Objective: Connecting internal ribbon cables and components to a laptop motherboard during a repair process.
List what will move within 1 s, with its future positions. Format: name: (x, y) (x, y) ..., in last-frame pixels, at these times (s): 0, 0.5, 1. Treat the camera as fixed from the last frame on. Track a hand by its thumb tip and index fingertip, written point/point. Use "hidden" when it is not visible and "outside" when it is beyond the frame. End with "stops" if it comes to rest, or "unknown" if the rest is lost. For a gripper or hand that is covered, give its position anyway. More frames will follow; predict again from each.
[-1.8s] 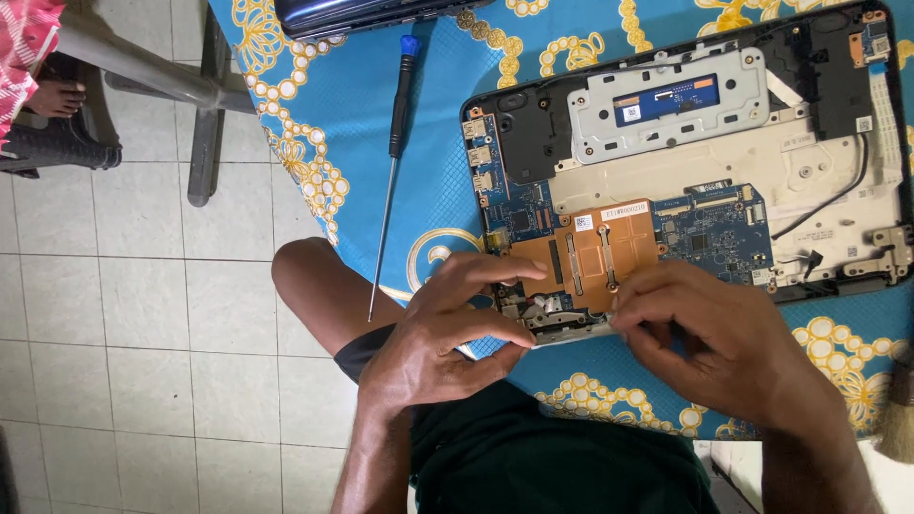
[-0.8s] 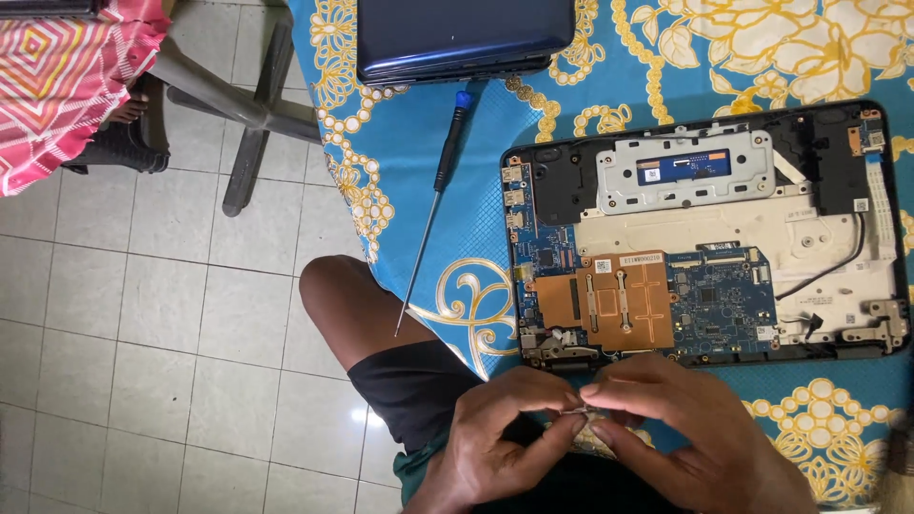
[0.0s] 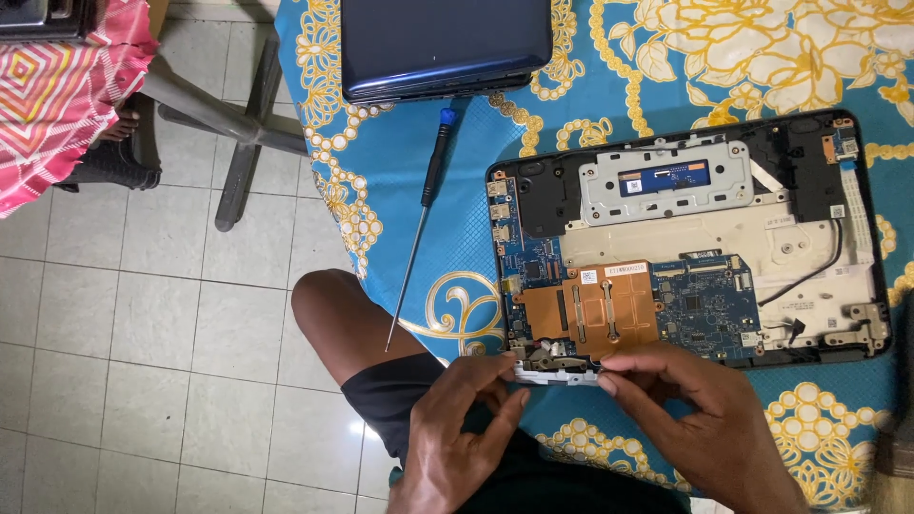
right hand: (608, 384)/(601, 370) (612, 379)/(606, 357) (607, 388)/(596, 349)

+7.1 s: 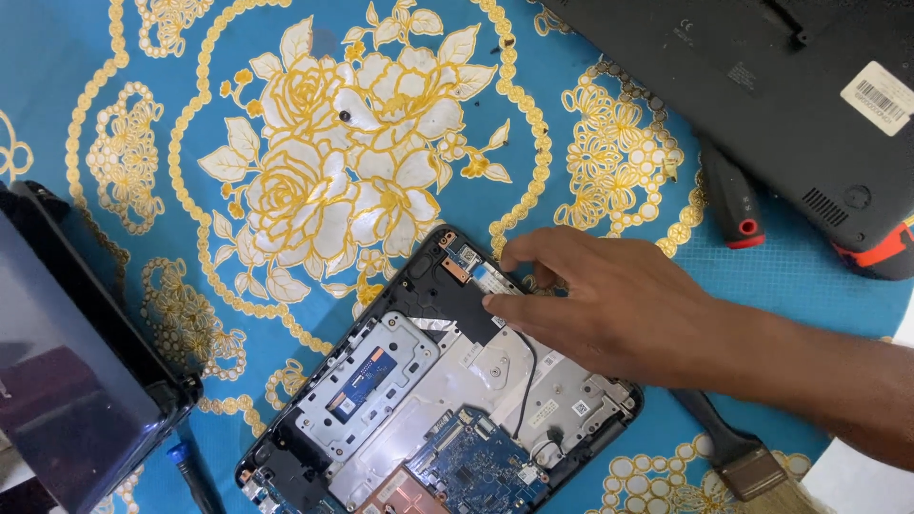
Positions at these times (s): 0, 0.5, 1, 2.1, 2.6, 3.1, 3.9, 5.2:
small silver metal bracket: hidden hidden (523, 490) (587, 454) (617, 481) (567, 475) outside outside
right hand: (528, 316)/(491, 303) (523, 320)/(496, 296) (524, 316)/(502, 297) (529, 322)/(511, 298) (550, 313)/(528, 284) (649, 375)/(585, 329) outside outside

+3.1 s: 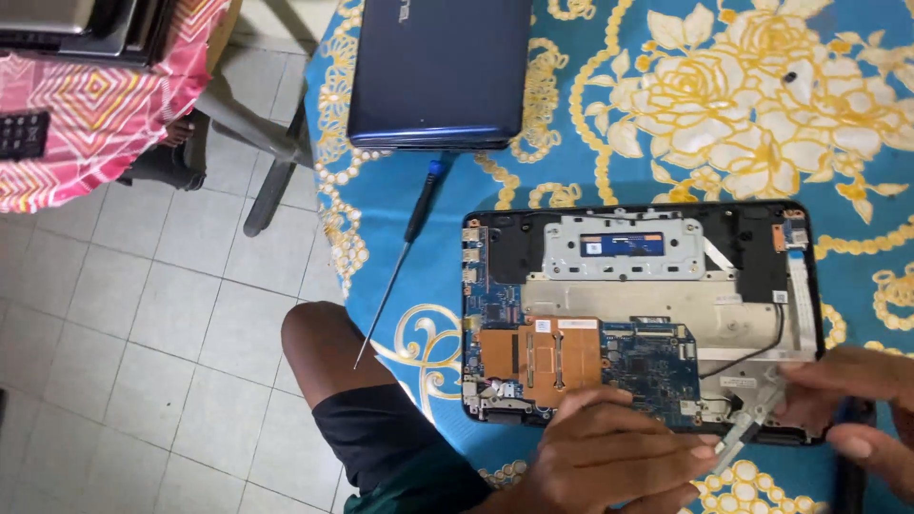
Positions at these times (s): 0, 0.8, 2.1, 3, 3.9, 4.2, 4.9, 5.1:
small silver metal bracket: (748, 424) (515, 359) (465, 375) stops
left hand: (683, 487)/(700, 451) (427, 393)/(426, 363) (445, 394)/(447, 346) (455, 395)/(450, 339) (455, 397)/(453, 334) stops
right hand: (833, 428)/(784, 363) (518, 349)/(504, 307) (471, 354)/(469, 328) (473, 355)/(465, 331) (473, 355)/(473, 343) (485, 353)/(472, 342) (498, 374)/(478, 333) (494, 381)/(475, 336)

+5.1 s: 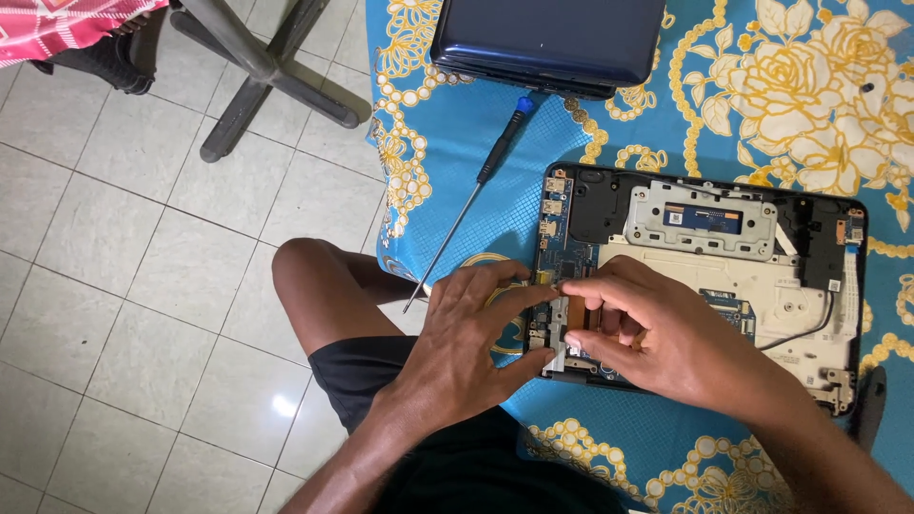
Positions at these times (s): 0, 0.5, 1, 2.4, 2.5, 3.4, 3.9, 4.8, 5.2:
left hand: (551, 354)/(556, 290) (555, 356)/(545, 288) (554, 360)/(544, 281) (538, 369)/(546, 286) (541, 371)/(547, 286) (525, 366)/(542, 290) (540, 369)/(547, 287) (547, 361)/(545, 286) (542, 365)/(532, 276)
right hand: (576, 343)/(561, 296) (567, 346)/(571, 302) (570, 352)/(577, 319) (565, 354)/(558, 304) stops

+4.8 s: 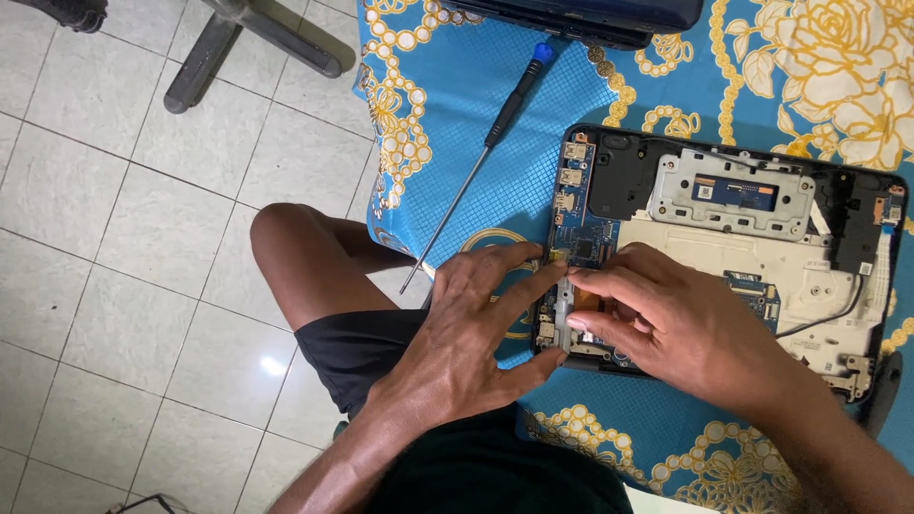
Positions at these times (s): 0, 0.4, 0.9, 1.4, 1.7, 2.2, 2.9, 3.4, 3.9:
small silver metal bracket: (564, 313) (564, 309) (567, 314) (568, 304) (571, 305) (572, 309) (571, 277) stops
left hand: (561, 352)/(562, 270) (555, 357)/(548, 260) (563, 358)/(560, 274) (571, 356)/(550, 261) (569, 357)/(548, 260) (571, 354)/(559, 276) (571, 332)/(557, 263) (572, 320)/(569, 262) (573, 322)/(562, 262)
right hand: (580, 327)/(574, 284) (581, 326)/(571, 284) (581, 329)/(577, 286) (571, 326)/(589, 293) (583, 344)/(573, 265) (580, 323)/(573, 270) (579, 271)/(576, 241) (582, 279)/(569, 239) (589, 298)/(572, 248)

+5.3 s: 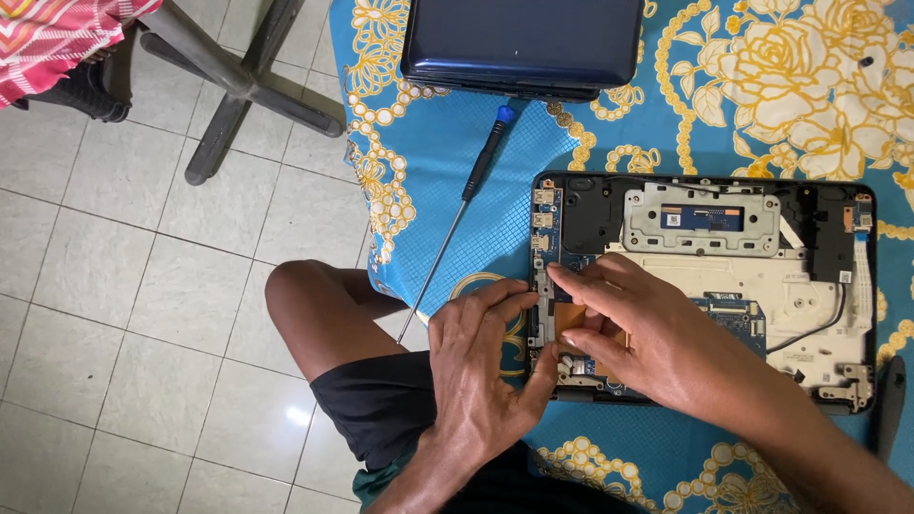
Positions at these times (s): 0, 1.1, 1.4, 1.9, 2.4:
left hand: (556, 345)/(537, 296) (557, 347)/(534, 296) (557, 351)/(534, 300) (546, 344)/(529, 297) (534, 333)/(526, 303)
right hand: (574, 345)/(541, 276) (572, 348)/(544, 271) (572, 346)/(548, 273) (583, 384)/(565, 313) (597, 397)/(577, 328)

